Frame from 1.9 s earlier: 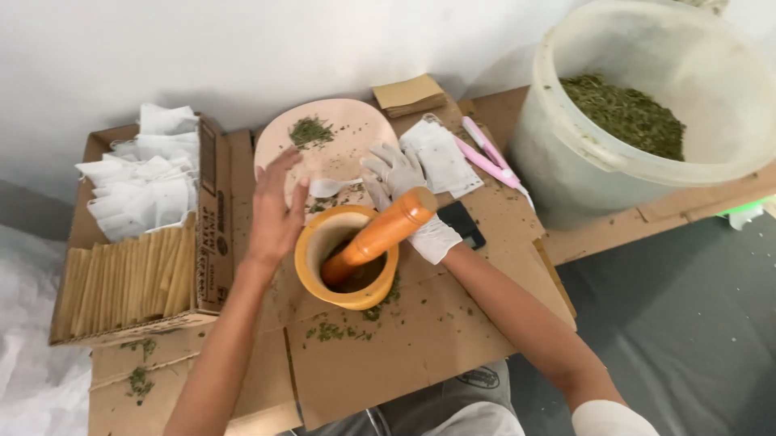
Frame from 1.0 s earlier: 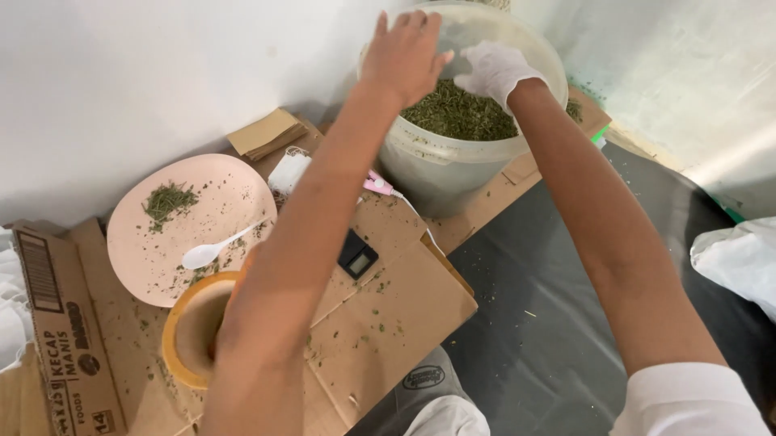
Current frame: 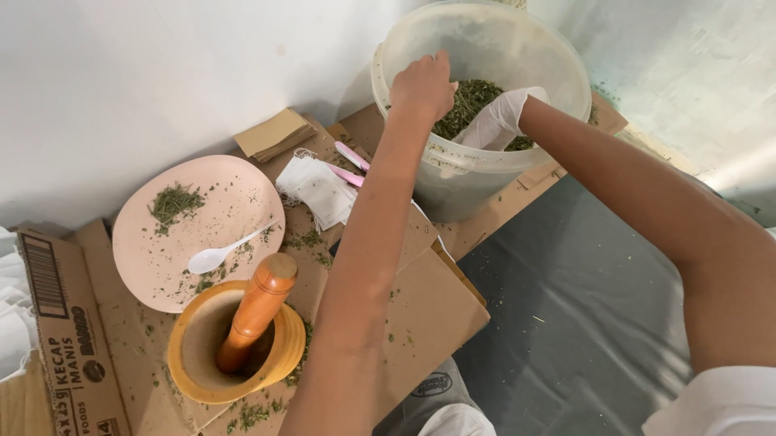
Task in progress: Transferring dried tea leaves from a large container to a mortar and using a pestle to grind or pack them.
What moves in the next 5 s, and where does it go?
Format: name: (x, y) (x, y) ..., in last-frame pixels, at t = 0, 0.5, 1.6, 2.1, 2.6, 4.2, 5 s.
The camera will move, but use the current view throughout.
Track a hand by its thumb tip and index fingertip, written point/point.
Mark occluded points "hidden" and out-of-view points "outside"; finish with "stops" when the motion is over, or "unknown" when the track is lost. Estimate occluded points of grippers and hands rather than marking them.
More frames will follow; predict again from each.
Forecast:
wooden pestle: (257, 312) (257, 312) (257, 312) (257, 312) (257, 312) (257, 312) (269, 286)
handful of dried tea leaves: hidden hidden (467, 91) (467, 87) (466, 89) (322, 73) (187, 239)
left hand: (454, 84)/(440, 69) (457, 80)/(442, 72) (456, 70)/(438, 68) (458, 69)/(439, 68) (457, 68)/(440, 70) (287, 76)/(287, 41) (294, 315)/(257, 263)
right hand: (443, 164)/(439, 163) (451, 172)/(448, 177) (455, 113)/(468, 79) (470, 103)/(479, 97) (444, 105)/(481, 116) (303, 86)/(315, 90) (89, 206)/(163, 229)

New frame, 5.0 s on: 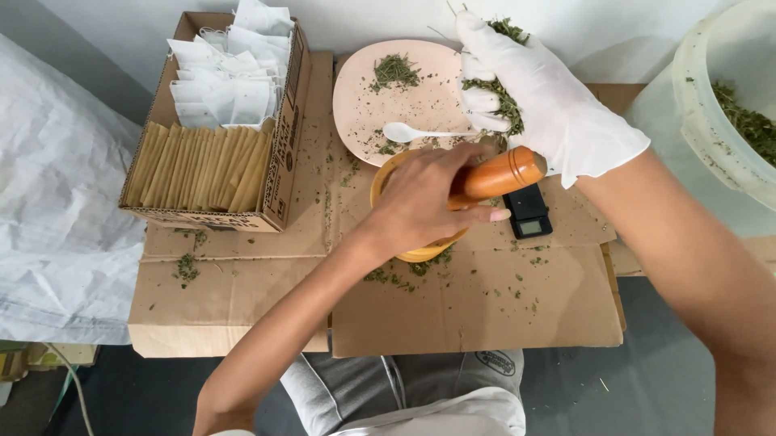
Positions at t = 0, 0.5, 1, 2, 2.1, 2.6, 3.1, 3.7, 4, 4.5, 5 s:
wooden pestle: (483, 180) (428, 171) (408, 172) (409, 170) (409, 168) (402, 156) (398, 148) (415, 139) (424, 141) (448, 168) (448, 168)
handful of dried tea leaves: (503, 87) (513, 74) (449, 154) (446, 181) (443, 188) hidden hidden hidden hidden hidden hidden
left hand: (502, 216)/(491, 153) (449, 194)/(428, 159) (434, 190)/(410, 161) (433, 189)/(413, 159) (433, 188)/(412, 157) (430, 170)/(391, 117) (426, 162)/(382, 105) (435, 150)/(377, 85) (444, 145)/(401, 90) (625, 159)/(621, 149) outside
right hand: (458, 10)/(498, 65) outside/(511, 47) (423, 113)/(415, 108) (412, 152)/(393, 152) (421, 159)/(402, 159) (437, 170)/(411, 156) (415, 179)/(410, 175) (428, 168)/(421, 162) (444, 163)/(437, 148) (491, 141)/(483, 129) (691, 116)/(692, 109)

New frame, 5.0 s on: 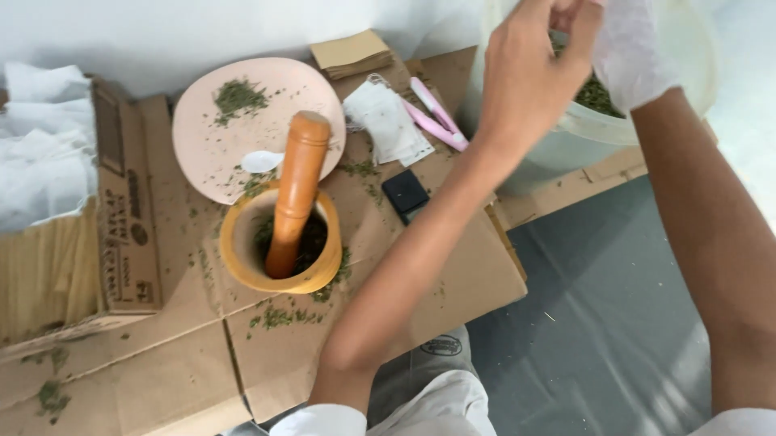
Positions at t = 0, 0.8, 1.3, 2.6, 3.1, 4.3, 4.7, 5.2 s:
wooden pestle: (297, 194) (297, 194) (297, 194) (297, 194) (297, 194) (297, 194) (297, 194) (276, 221)
handful of dried tea leaves: hidden hidden hidden (580, 42) (590, 37) (391, 43) (292, 135) (317, 119)
left hand: (587, 15)/outside (539, 79)/(547, 46) (553, 62)/(556, 31) (561, 32)/(556, 2) outside (313, 11)/(362, 6) (229, 141)/(242, 103) (315, 182)/(312, 153)
right hand: (516, 72)/(518, 64) (529, 125)/(525, 119) (532, 142)/(512, 152) (557, 68)/(591, 54) (581, 49)/(581, 44) (387, 37)/outside (295, 140)/(271, 128) (324, 124)/(297, 120)

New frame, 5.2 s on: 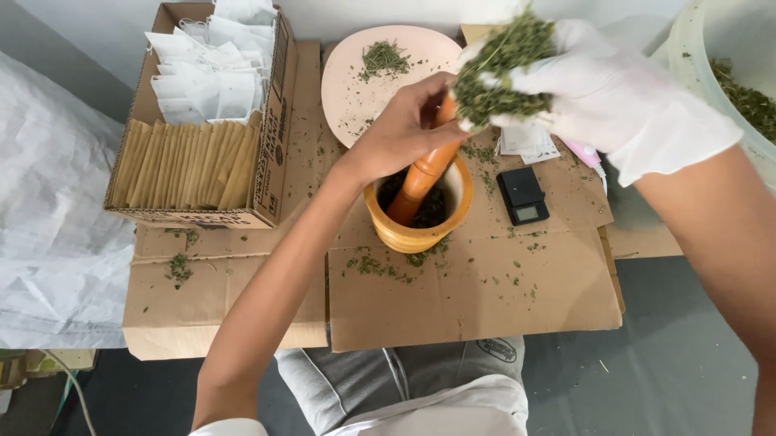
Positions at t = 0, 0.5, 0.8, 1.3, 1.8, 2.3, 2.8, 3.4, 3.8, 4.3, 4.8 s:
wooden pestle: (433, 157) (393, 162) (401, 168) (391, 158) (400, 153) (381, 141) (406, 132) (424, 144) stops
handful of dried tea leaves: (503, 73) (446, 128) (437, 158) (427, 186) hidden hidden hidden hidden hidden hidden hidden
left hand: (476, 133)/(480, 106) (416, 174)/(409, 123) (425, 187)/(420, 135) (416, 167)/(407, 116) (427, 159)/(407, 87) (430, 130)/(367, 56) (454, 91)/(394, 22) (751, 59)/(768, 27) (697, 97)/(699, 95) (685, 90)/(689, 102) (684, 92)/(689, 103)
right hand: (510, 78)/(481, 71) (436, 140)/(433, 141) (422, 175)/(408, 170) (424, 172)/(384, 150) (426, 166)/(392, 152) (416, 168)/(406, 165) (453, 147)/(449, 147) (775, 39)/(772, 47) (682, 175)/(667, 161) (682, 169)/(665, 157) (698, 179)/(666, 169)

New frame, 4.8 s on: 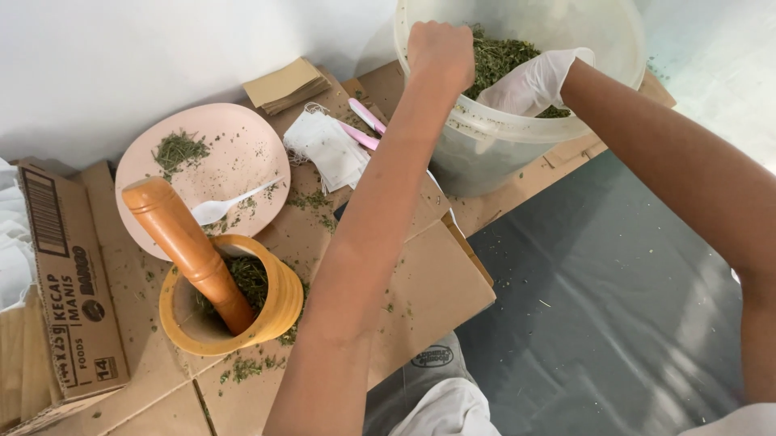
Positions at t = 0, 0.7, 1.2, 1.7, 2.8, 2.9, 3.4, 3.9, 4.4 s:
wooden pestle: (190, 254) (190, 254) (190, 254) (190, 254) (173, 252) (168, 256) (106, 287) (117, 284) (101, 271)
handful of dried tea leaves: hidden (514, 26) (499, 14) (325, 75) (199, 264) (202, 261) (206, 265) (217, 282) hidden
left hand: (450, 64)/(455, 73) outside outside (250, 45)/(300, 54) (162, 228)/(193, 208) (171, 235)/(182, 220) (147, 284)/(100, 260) (156, 284)/(109, 261) (158, 295)/(95, 244)
right hand: (478, 144)/(463, 139) (486, 35)/(481, 23) (496, 3)/outside (316, 50)/(292, 7) (189, 276)/(176, 259) (197, 274)/(188, 256) (176, 274)/(168, 257) (201, 263)/(171, 264) (165, 300)/(57, 227)

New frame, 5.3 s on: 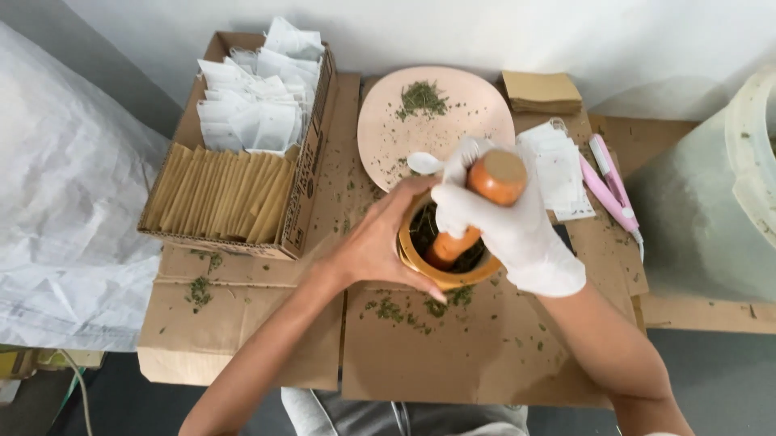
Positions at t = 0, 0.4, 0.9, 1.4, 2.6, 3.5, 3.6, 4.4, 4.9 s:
wooden pestle: (475, 211) (498, 191) (492, 174) (481, 191) (481, 189) (474, 197) (491, 199) (494, 197) (483, 187)
left hand: (444, 297)/(445, 180) (428, 218)/(464, 176) (423, 206)/(444, 166) (417, 209)/(448, 171) (412, 202)/(445, 172) stops
right hand: (427, 199)/(444, 203) (477, 162)/(491, 167) (472, 145)/(482, 154) (436, 176)/(453, 187) (472, 155)/(475, 161) (448, 198)/(458, 202) (459, 197)/(466, 196) (461, 176)/(472, 189) (451, 165)/(457, 180)

